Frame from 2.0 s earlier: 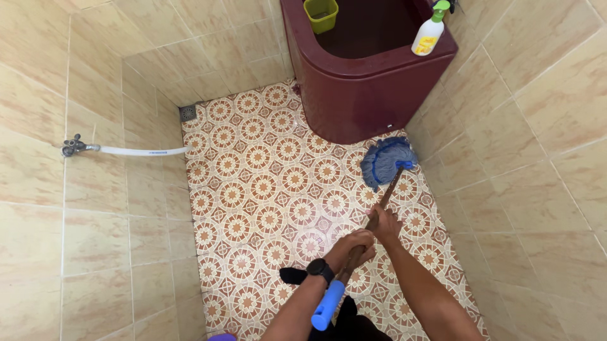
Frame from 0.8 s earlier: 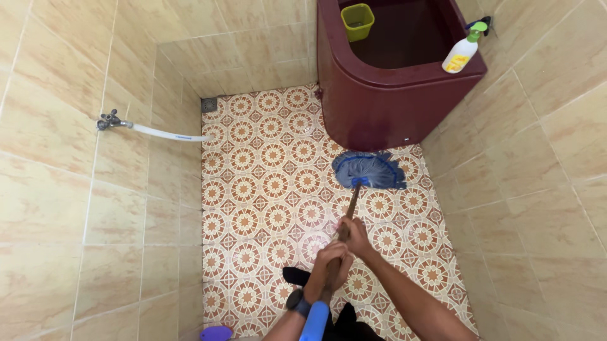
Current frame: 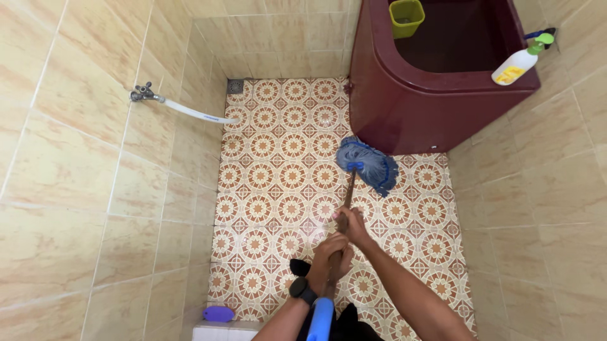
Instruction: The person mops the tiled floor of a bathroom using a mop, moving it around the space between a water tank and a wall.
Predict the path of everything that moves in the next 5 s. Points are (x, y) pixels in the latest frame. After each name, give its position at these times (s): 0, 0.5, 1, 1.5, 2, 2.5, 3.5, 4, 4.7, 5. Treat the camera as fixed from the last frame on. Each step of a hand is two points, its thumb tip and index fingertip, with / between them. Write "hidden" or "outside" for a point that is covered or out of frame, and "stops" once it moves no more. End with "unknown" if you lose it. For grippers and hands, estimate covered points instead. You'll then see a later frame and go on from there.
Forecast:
blue string mop with wooden handle: (348, 197) (322, 196) (318, 168) (294, 166) (297, 136) (302, 86) (283, 112) (274, 100) (272, 92) (267, 112)
left hand: (349, 248)/(345, 254) (318, 242)/(313, 247) (321, 212)/(317, 217) (296, 214)/(291, 215) (298, 177)/(294, 181) (312, 114)/(310, 116) (286, 136)/(287, 141) (274, 127)/(275, 133) (284, 118)/(283, 120) (271, 141)/(271, 144)
right hand: (334, 219)/(335, 216) (308, 215)/(314, 219) (310, 191)/(314, 191) (288, 191)/(290, 186) (290, 164)/(294, 162) (298, 118)/(298, 112) (280, 150)/(284, 146) (274, 137)/(273, 132) (275, 125)/(279, 121) (276, 145)/(267, 140)

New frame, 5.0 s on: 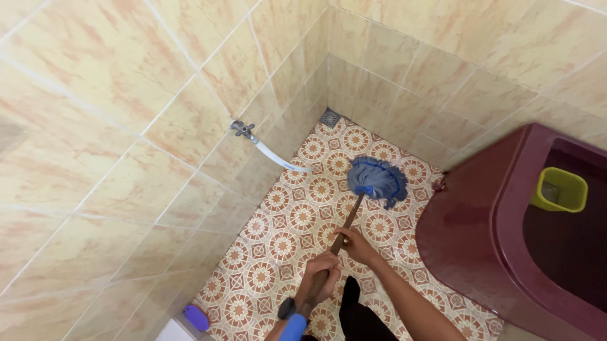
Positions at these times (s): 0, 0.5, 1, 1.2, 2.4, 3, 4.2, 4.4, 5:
blue string mop with wooden handle: (350, 219) (347, 218) (359, 195) (364, 184) (328, 216) (355, 169) (326, 205) (329, 190) (330, 179)
left hand: (337, 268)/(335, 272) (340, 267)/(335, 270) (349, 240)/(346, 248) (361, 233)/(362, 237) (314, 279)/(310, 283) (369, 222)/(362, 227) (323, 264)/(320, 268) (329, 245)/(326, 249) (339, 230)/(335, 234)
right hand: (337, 242)/(331, 231) (337, 246)/(329, 230) (342, 217)/(342, 212) (351, 211)/(351, 201) (314, 240)/(322, 241) (347, 200)/(352, 199) (313, 234)/(315, 230) (317, 221)/(320, 217) (325, 210)/(328, 206)

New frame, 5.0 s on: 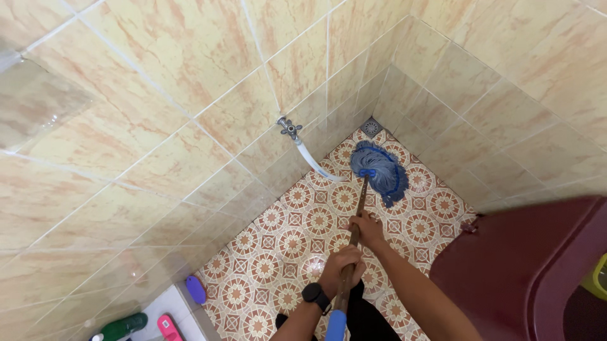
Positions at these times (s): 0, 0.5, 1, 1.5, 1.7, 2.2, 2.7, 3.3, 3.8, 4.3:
blue string mop with wooden handle: (361, 203) (341, 226) (345, 208) (345, 204) (337, 213) (317, 241) (314, 225) (293, 262) (297, 236) (291, 267)
left hand: (362, 263)/(357, 266) (339, 297)/(332, 300) (350, 275)/(343, 278) (357, 265)/(351, 270) (343, 284)/(338, 288) (312, 313)/(307, 318) (314, 298)/(308, 302) outside (287, 301)/(280, 309) outside
right hand: (346, 229)/(350, 226) (324, 249)/(328, 247) (330, 232)/(335, 232) (332, 226)/(334, 225) (329, 227)/(329, 221) (306, 266)/(311, 266) (308, 247)/(313, 247) (285, 284)/(289, 286) (292, 244)/(295, 246) (284, 281)/(286, 281)

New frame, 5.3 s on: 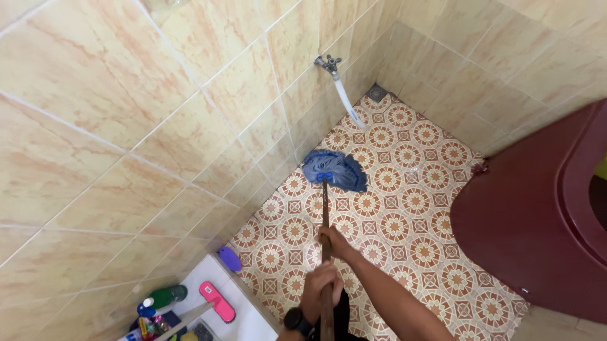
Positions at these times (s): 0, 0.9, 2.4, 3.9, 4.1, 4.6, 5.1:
blue string mop with wooden handle: (325, 213) (315, 264) (304, 255) (327, 222) (330, 213) (332, 206) (337, 206)
left hand: (340, 277)/(335, 282) (327, 337)/outside (294, 334)/(281, 338) (337, 289)/(328, 292) (343, 275)/(334, 279) (326, 257)/(320, 265) (328, 257)/(321, 265)
right hand: (315, 242)/(317, 238) (305, 287)/(308, 282) (294, 277)/(295, 275) (321, 247)/(324, 247) (324, 234)/(325, 236) (317, 232)/(317, 228) (317, 231)/(321, 232)

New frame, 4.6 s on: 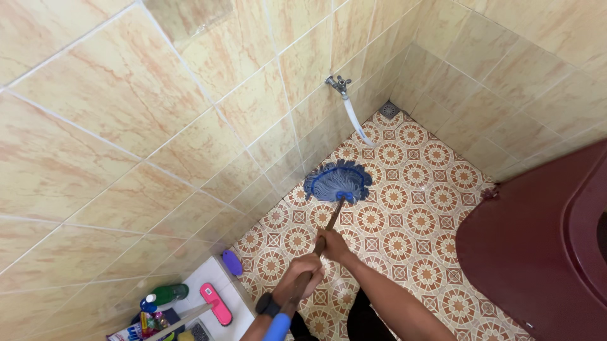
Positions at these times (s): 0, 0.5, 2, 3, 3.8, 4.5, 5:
blue string mop with wooden handle: (332, 221) (337, 222) (372, 196) (367, 187) (367, 183) (383, 155) (398, 163)
left hand: (321, 272)/(314, 280) (323, 272)/(315, 279) (379, 242)/(371, 247) (364, 227)/(361, 233) (359, 208)/(351, 210) (405, 204)/(396, 201) (405, 201)/(393, 198)
right hand: (317, 245)/(317, 241) (317, 244)/(321, 245) (358, 219)/(357, 217) (347, 212)/(352, 204) (343, 205)/(348, 201) (371, 184)/(371, 181) (377, 193)/(381, 189)

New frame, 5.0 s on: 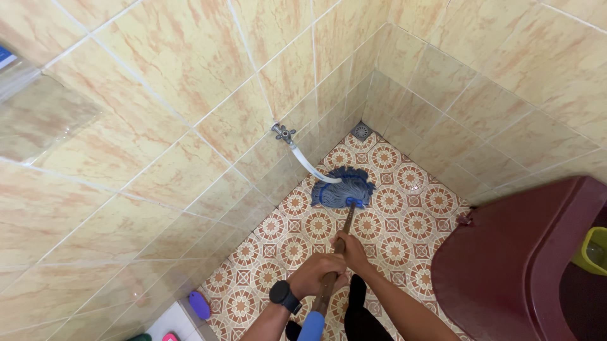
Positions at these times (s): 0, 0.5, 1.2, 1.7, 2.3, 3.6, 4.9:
blue string mop with wooden handle: (347, 224) (348, 212) (354, 224) (361, 207) (367, 204) (385, 206) (397, 225)
left hand: (345, 281)/(333, 279) (353, 269)/(344, 272) (350, 282)/(336, 283) (366, 261)/(356, 262) (372, 261)/(360, 261) (385, 264)/(372, 262) (387, 280)/(373, 279)
right hand: (331, 249)/(336, 243) (335, 236)/(336, 232) (339, 247)/(340, 243) (348, 229)/(349, 226) (351, 223)/(356, 222) (364, 226)/(369, 225) (371, 245)/(373, 240)

